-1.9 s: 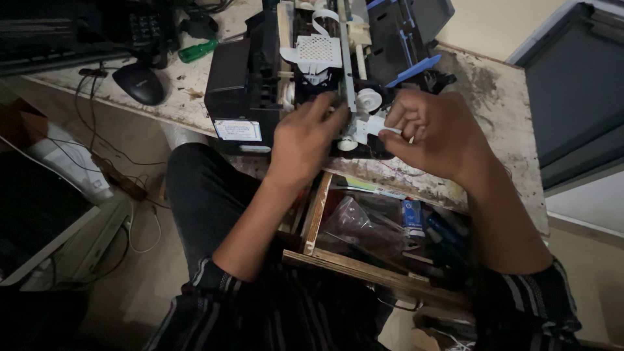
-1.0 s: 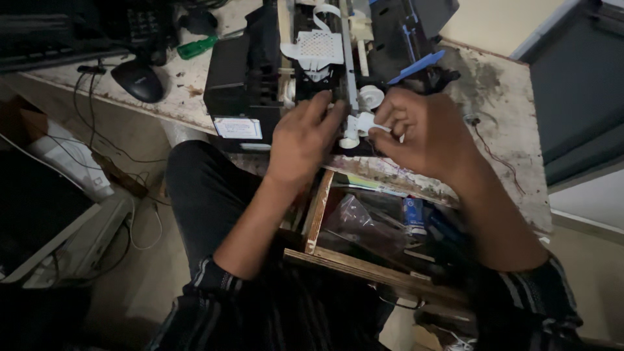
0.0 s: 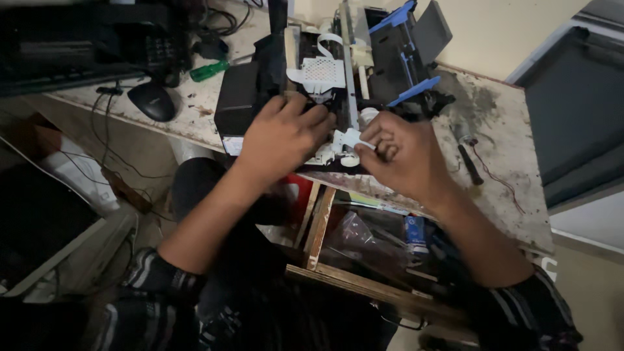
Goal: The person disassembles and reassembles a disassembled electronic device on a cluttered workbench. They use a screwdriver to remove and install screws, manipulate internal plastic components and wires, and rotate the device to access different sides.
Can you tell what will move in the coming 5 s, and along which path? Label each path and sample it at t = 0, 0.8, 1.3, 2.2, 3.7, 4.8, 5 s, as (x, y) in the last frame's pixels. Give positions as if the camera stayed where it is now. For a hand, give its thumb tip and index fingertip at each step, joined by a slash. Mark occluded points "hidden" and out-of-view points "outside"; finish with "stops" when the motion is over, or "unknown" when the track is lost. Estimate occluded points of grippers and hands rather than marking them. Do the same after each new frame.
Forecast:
white plastic bracket: (352, 139) (348, 132) (348, 135) (362, 164) (344, 134) (360, 111) (362, 111)
left hand: (323, 134)/(328, 115) (324, 135)/(329, 115) (325, 134)/(330, 117) (319, 118)/(344, 119) (323, 114)/(332, 112) (325, 108)/(331, 110) (327, 108)/(333, 111)
right hand: (358, 150)/(367, 146) (353, 143)/(360, 143) (352, 148)/(362, 150) (372, 175)/(383, 167) (357, 131)/(356, 118) (377, 109)/(379, 106) (380, 110)/(380, 106)

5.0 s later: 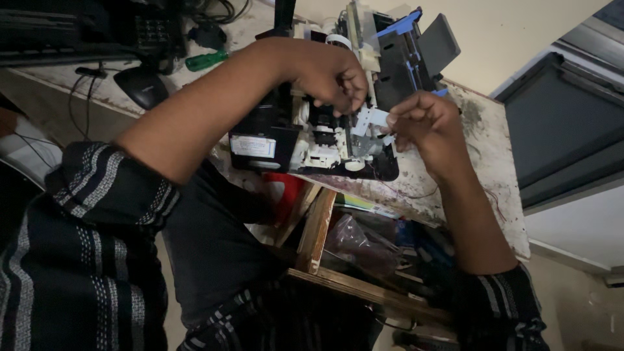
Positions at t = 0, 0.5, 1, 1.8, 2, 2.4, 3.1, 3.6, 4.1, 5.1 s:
white plastic bracket: (376, 118) (374, 118) (372, 118) (370, 124) (370, 127) (366, 134) (376, 142) (375, 146) (377, 148) (380, 151)
left hand: (345, 113)/(350, 117) (346, 113)/(350, 116) (344, 114)/(351, 117) (343, 127)/(353, 121) (343, 130)/(354, 124) (341, 133)/(353, 129) (361, 135)/(369, 119) (352, 171)/(348, 135) (354, 168)/(356, 136) (361, 162)/(359, 145)
right hand: (395, 118)/(396, 115) (392, 118)/(394, 115) (387, 123)/(391, 117) (384, 127)/(383, 119) (381, 136)/(375, 118) (379, 143)/(378, 129) (384, 162)/(388, 141) (385, 167)/(391, 145) (388, 167)/(392, 149) (392, 170)/(398, 152)

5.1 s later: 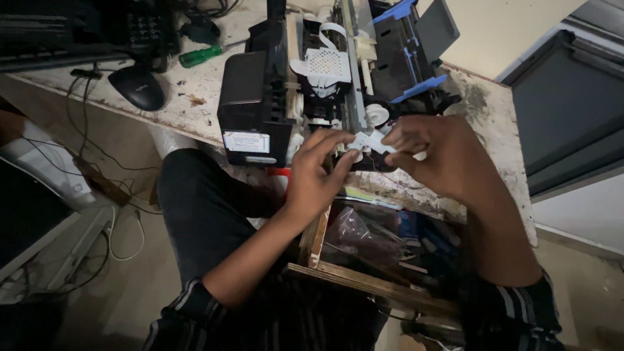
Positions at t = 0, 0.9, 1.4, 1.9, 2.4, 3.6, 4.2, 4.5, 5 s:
white plastic bracket: (374, 142) (379, 137) (379, 136) (378, 135) stops
right hand: (388, 161)/(393, 143) (389, 146)/(396, 131) (387, 144)/(384, 126) (387, 143)/(386, 129) (387, 139)/(385, 124) (390, 139)/(387, 126) (391, 140)/(389, 127) (388, 146)/(388, 124) (389, 138)/(388, 123)

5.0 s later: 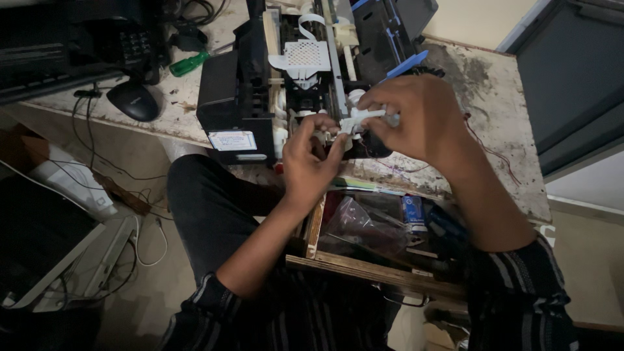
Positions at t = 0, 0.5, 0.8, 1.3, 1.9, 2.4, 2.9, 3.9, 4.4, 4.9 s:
opened black inkjet printer: (313, 80) (311, 70) (314, 68) stops
white plastic bracket: (360, 116) (361, 103) (365, 91) stops
black-handled screwdriver: hidden hidden (463, 134) (463, 134) (463, 134) (463, 134) (463, 134) (486, 146) (469, 152) (496, 137)
left hand: (344, 135)/(332, 123) (345, 122)/(339, 103) (350, 110)/(343, 90) stops
right hand: (368, 121)/(365, 107) (371, 109)/(368, 94) (374, 96)/(374, 85) (370, 94)/(371, 81) (369, 99)/(372, 83) (528, 73)/(538, 66) (485, 122)/(497, 130) (472, 165)/(473, 160) (467, 169)/(468, 159) (482, 141)/(487, 133)

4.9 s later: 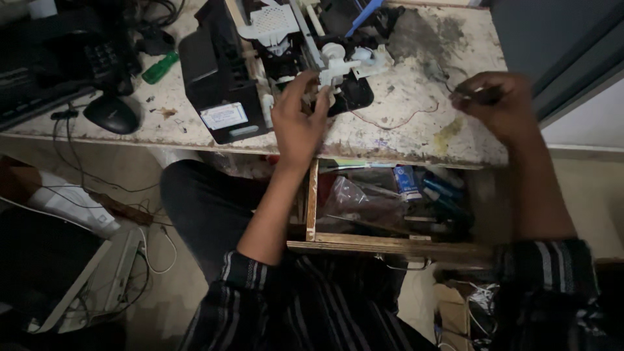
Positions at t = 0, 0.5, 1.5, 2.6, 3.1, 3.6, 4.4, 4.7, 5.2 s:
black-handled screwdriver: (470, 96) (411, 120) (329, 89) (378, 92) (372, 103) (368, 107) (342, 84) (334, 88) (334, 87)
left hand: (325, 88)/(313, 70) (326, 87)/(311, 74) (321, 90)/(303, 80) (325, 88)/(310, 91) (325, 87)/(309, 87) (325, 89)/(317, 87) (324, 89)/(316, 87) stops
right hand: (460, 101)/(464, 92) (407, 130)/(409, 124) (336, 91)/(326, 77) (376, 106)/(380, 95) (375, 114)/(373, 106) (376, 120)/(368, 112) (334, 87)/(335, 81) (330, 90)/(331, 78) (329, 90)/(330, 79)

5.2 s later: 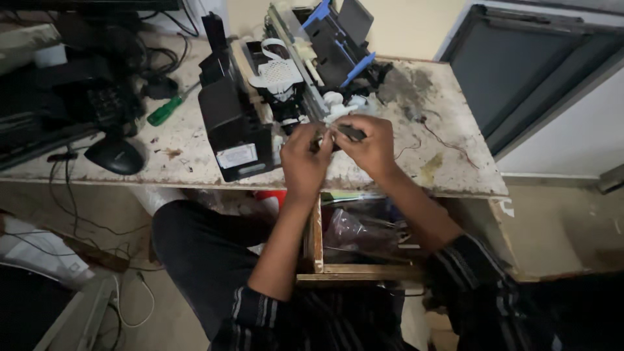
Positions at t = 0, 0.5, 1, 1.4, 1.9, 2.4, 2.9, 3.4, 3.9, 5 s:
black-handled screwdriver: (345, 130) (352, 120) (347, 124) (349, 123) (369, 140) (364, 155) (364, 154) (365, 155) (364, 156) (347, 139)
left hand: (329, 132)/(323, 128) (333, 128)/(323, 125) (335, 129)/(326, 127) (333, 133)/(331, 126) (334, 131)/(331, 125) (332, 133)/(330, 126) (333, 133)/(331, 125) (334, 133)/(332, 125) (333, 134)/(331, 125) (330, 126)/(313, 115)
right hand: (335, 132)/(336, 122) (338, 126)/(335, 126) (336, 127)/(337, 126) (338, 126)/(338, 124) (366, 147)/(369, 134) (364, 159)/(365, 156) (362, 157)/(363, 150) (363, 158)/(364, 153) (358, 159)/(367, 148) (349, 143)/(362, 155)

